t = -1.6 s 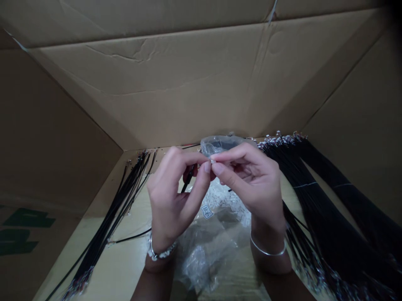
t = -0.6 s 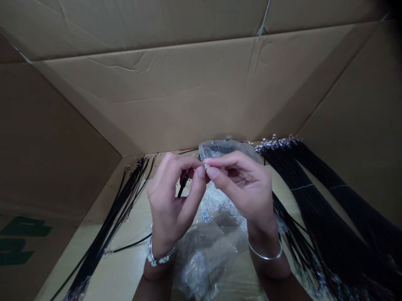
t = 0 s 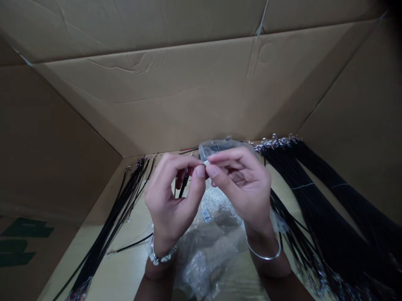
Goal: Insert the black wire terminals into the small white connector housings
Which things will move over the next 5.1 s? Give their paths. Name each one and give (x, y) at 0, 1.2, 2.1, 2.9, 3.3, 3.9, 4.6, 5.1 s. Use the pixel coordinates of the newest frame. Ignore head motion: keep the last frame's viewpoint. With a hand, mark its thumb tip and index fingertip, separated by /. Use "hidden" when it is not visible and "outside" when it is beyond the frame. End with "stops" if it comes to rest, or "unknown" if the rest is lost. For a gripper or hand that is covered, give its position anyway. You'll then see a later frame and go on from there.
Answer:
small white connector housing: (207, 163) (206, 162) (224, 158) (219, 177) (217, 177) (217, 181) (221, 190) hidden
small bunch of black wires: (185, 182) (184, 183) (187, 187) (198, 168) (195, 168) (199, 170) (204, 172) (202, 174)
left hand: (201, 168)/(204, 169) (198, 165)/(206, 168) (200, 168)/(206, 167) (201, 171)/(211, 173) (202, 172)/(206, 174) (205, 173)/(210, 177) (210, 178)/(217, 182) unknown
right hand: (205, 172)/(210, 158) (204, 167)/(204, 159) (223, 161)/(225, 158) (217, 180)/(217, 172) (216, 181)/(215, 175) (215, 183)/(221, 178) (220, 193)/(223, 194) (225, 207)/(217, 222)

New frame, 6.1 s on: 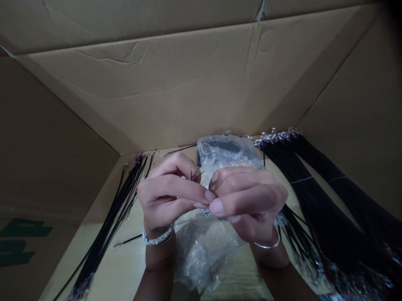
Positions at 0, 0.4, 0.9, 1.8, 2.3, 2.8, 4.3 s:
right hand: (223, 208)/(209, 221) (220, 204)/(208, 226) (220, 203)/(211, 224) (220, 201)/(212, 225) (218, 201)/(209, 221) (225, 203)/(213, 221) (211, 207)/(201, 225)

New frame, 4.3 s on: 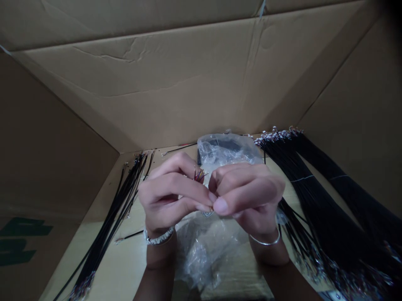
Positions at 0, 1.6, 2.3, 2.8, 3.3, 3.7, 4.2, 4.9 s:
small white connector housing: hidden hidden hidden hidden (224, 186) (216, 166) (211, 158) (206, 162)
small bunch of black wires: hidden (198, 175) (197, 175) (194, 175) (194, 167) (186, 175) stops
right hand: (213, 206)/(203, 225) (220, 200)/(213, 221) (224, 207)/(211, 222) (220, 208)/(209, 219) (224, 185)/(218, 172) (218, 166)/(211, 162) (209, 170)/(211, 156) (205, 171)/(203, 161)

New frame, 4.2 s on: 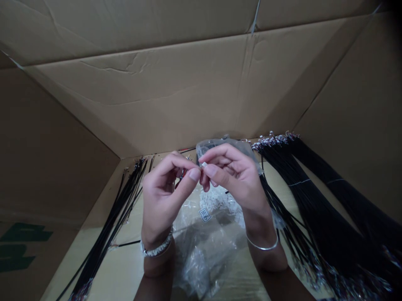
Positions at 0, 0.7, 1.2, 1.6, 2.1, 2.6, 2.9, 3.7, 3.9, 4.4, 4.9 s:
small bunch of black wires: (180, 179) (178, 181) (178, 182) (178, 183) (182, 180) (181, 181) (181, 184) (180, 187) stops

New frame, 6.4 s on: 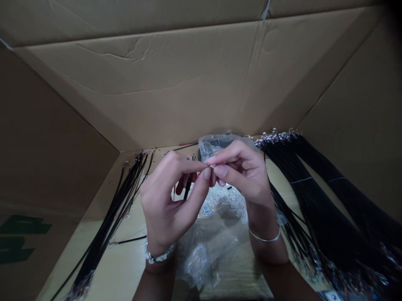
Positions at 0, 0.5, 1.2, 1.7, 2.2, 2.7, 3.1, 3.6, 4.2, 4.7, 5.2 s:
small white connector housing: (212, 166) (211, 165) (211, 162) (213, 158) (211, 157) (210, 154) (210, 154) (209, 154) (208, 153) (209, 157) (212, 151)
small bunch of black wires: (188, 184) (188, 182) (190, 177) (196, 174) (195, 171) (193, 171) (189, 172) (190, 172) stops
left hand: (207, 171)/(211, 176) (208, 170)/(209, 172) (207, 168)/(211, 171) (210, 168)/(211, 164) (208, 162)/(210, 166) (208, 160)/(208, 161) (206, 161)/(205, 160) (201, 159)/(203, 157) (202, 158)/(204, 157) (205, 160)/(206, 159) (206, 158)/(207, 156)
right hand: (212, 175)/(212, 163) (210, 172)/(208, 162) (209, 174)/(216, 162) (211, 171)/(217, 159) (210, 169)/(215, 158) (209, 166)/(211, 155) (208, 165)/(212, 154) (207, 164)/(209, 157) (205, 165)/(210, 151) (207, 168)/(212, 158) (210, 159)/(212, 156)

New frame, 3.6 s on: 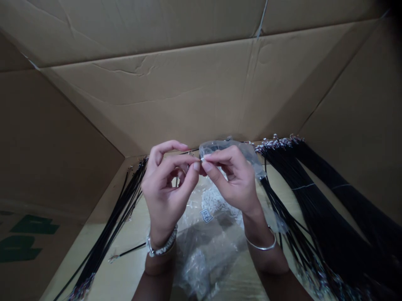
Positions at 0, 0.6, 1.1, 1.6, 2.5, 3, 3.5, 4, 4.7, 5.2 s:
right hand: (202, 169)/(202, 162) (200, 170)/(203, 157) (202, 172)/(204, 163) (204, 164)/(204, 161) (199, 159)/(201, 162) (199, 157)/(201, 171) (201, 158)/(205, 174) (204, 160)/(208, 175) (206, 163)/(208, 175) (204, 166)/(206, 175)

